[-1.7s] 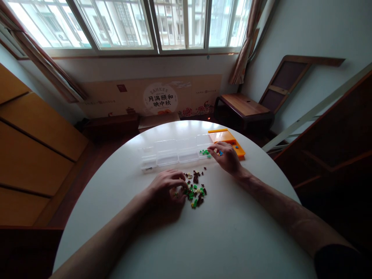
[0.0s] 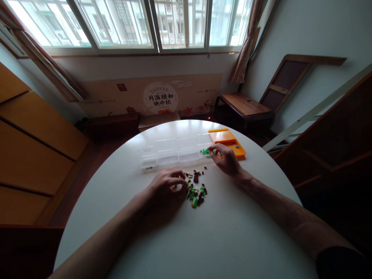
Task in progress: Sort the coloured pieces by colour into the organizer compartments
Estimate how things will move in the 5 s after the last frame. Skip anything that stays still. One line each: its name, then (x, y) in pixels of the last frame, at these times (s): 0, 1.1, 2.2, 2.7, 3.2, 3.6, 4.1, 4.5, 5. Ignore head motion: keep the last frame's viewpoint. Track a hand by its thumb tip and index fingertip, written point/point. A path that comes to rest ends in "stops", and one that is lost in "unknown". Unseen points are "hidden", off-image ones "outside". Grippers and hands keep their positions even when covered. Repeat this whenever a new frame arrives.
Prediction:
small green brick: (187, 187) (190, 178) (207, 152) hidden hidden hidden hidden hidden hidden
small green brick: hidden hidden hidden hidden (190, 185) (190, 181) (191, 180) (202, 158) hidden
left hand: (187, 187)/(187, 188) (189, 180)/(192, 178) (188, 187)/(186, 187) (188, 186)/(187, 187) (188, 186)/(188, 187) (187, 180)/(188, 181) (188, 179)/(189, 181) (187, 183)/(188, 183) (186, 183)/(188, 183)
right hand: (210, 152)/(208, 152) (193, 178)/(193, 178) (210, 152)/(207, 153) (209, 156)/(206, 156) (208, 157)/(205, 158) (196, 181)/(195, 178) (194, 182)/(193, 181) (205, 159)/(204, 160) (210, 152)/(211, 154)

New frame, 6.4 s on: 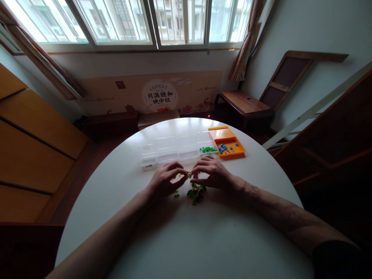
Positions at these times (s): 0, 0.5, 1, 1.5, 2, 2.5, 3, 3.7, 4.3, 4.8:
small green brick: (189, 175) (195, 164) hidden hidden hidden hidden hidden hidden hidden hidden
small green brick: hidden hidden hidden hidden hidden hidden hidden (193, 188) (192, 189) (197, 167)
left hand: (186, 176)/(187, 176) (187, 177)/(187, 176) (185, 180)/(188, 180) (185, 180)/(188, 179) (190, 185)/(192, 184) (189, 185)/(193, 184) (189, 184)/(190, 183) (188, 181)/(188, 182) stops
right hand: (191, 181)/(192, 177) (197, 166)/(196, 165) (201, 165)/(199, 166) (197, 187)/(195, 187) (198, 188)/(196, 189) (197, 189)/(196, 189) (196, 189)/(195, 190) (196, 187)/(194, 189) (194, 191)/(193, 189) (198, 167)/(199, 169)

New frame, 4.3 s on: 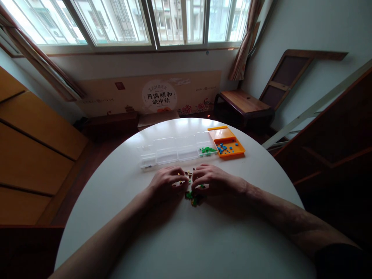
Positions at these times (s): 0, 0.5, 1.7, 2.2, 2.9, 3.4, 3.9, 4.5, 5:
small green brick: (192, 191) (197, 169) hidden hidden hidden hidden hidden hidden hidden
small green brick: hidden (187, 180) (188, 177) (210, 149) hidden hidden hidden hidden hidden
small green brick: hidden (201, 187) (201, 187) (201, 187) (202, 187) (202, 185) (200, 184) (209, 149) hidden
right hand: (194, 192)/(193, 191) (198, 169)/(199, 171) (191, 181)/(192, 178) (211, 149)/(211, 146) (205, 189)/(203, 190) (205, 188)/(204, 189) (202, 187)/(201, 188) (212, 150)/(210, 147) (205, 185)/(203, 186)

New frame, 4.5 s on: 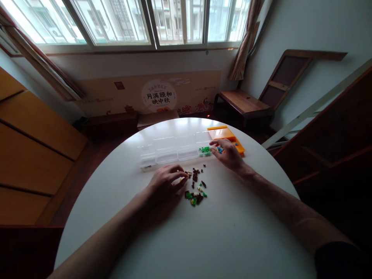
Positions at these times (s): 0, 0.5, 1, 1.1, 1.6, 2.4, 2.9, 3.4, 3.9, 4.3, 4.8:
small green brick: hidden (202, 183) (199, 179) (198, 171) (208, 149) hidden hidden hidden hidden hidden hidden
small green brick: hidden hidden hidden (205, 194) (205, 194) (203, 191) (207, 151) hidden hidden hidden hidden
small green brick: hidden hidden hidden hidden hidden hidden hidden (176, 191) (178, 190) (187, 171) (193, 172)
left hand: (186, 179)/(187, 179) (186, 177)/(188, 177) (187, 177)/(188, 177) (186, 177)/(188, 177) (185, 178)/(188, 178) (185, 177)/(188, 177) (184, 185)/(188, 183) (172, 191)/(175, 189) (175, 190)/(177, 192) (186, 173)/(186, 175) (193, 173)/(193, 176)
right hand: (212, 148)/(210, 146) (205, 183)/(203, 184) (201, 181)/(200, 183) (200, 172)/(200, 174) (210, 149)/(209, 150) (206, 190)/(209, 194) (209, 152)/(208, 153) (204, 168)/(205, 171) (203, 172)/(203, 175) (197, 174)/(198, 175) (194, 175)/(194, 175)

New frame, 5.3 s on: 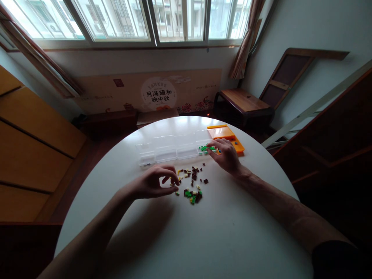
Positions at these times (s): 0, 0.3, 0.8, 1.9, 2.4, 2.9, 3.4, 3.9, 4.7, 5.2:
small green brick: hidden hidden (179, 190) (179, 187) (184, 172) (193, 172) (206, 149) hidden hidden hidden
small green brick: hidden hidden hidden hidden (188, 193) (188, 193) (188, 193) (188, 191) (191, 172) (207, 148)
left hand: (177, 190)/(178, 189) (176, 194)/(177, 195) (179, 181)/(179, 182) (177, 189)/(179, 189) (184, 175)/(183, 177) (193, 173)/(192, 176) (185, 192)/(187, 189) (188, 192)/(188, 193) (190, 174)/(190, 176) (188, 199)/(190, 195)
right hand: (207, 149)/(207, 148) (207, 151)/(207, 150) (204, 155)/(202, 155) (203, 157)/(201, 158) (200, 163)/(197, 161) (193, 174)/(194, 173) (207, 149)/(207, 151) (208, 151)/(207, 152) (192, 178)/(191, 176) (209, 149)/(208, 146)

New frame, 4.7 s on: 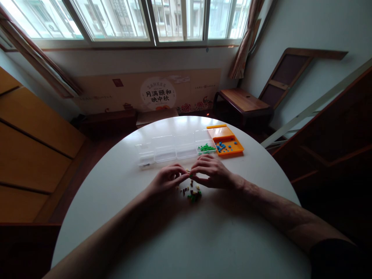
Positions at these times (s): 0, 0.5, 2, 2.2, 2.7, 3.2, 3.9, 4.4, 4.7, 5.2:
small green brick: (189, 174) (206, 149) hidden hidden hidden hidden hidden hidden hidden hidden
small green brick: hidden (188, 195) (198, 160) (206, 150) hidden hidden hidden hidden hidden hidden
small green brick: hidden hidden hidden hidden (191, 196) (190, 173) (191, 173) hidden hidden hidden
left hand: (189, 176)/(189, 177) (187, 200)/(189, 197) (187, 183)/(189, 182) (188, 194)/(191, 190) (191, 197)/(193, 197) (188, 174)/(187, 175) (189, 174)/(189, 175) (188, 190)/(188, 190) (192, 205)/(194, 198) (192, 203)/(192, 196)
right hand: (191, 180)/(190, 177) (208, 150)/(207, 147) (200, 161)/(200, 162) (207, 150)/(206, 150) (204, 155)/(203, 155) (191, 178)/(192, 174) (193, 175)/(192, 173) (205, 159)/(202, 159) (203, 185)/(200, 187) (199, 194)/(199, 196)

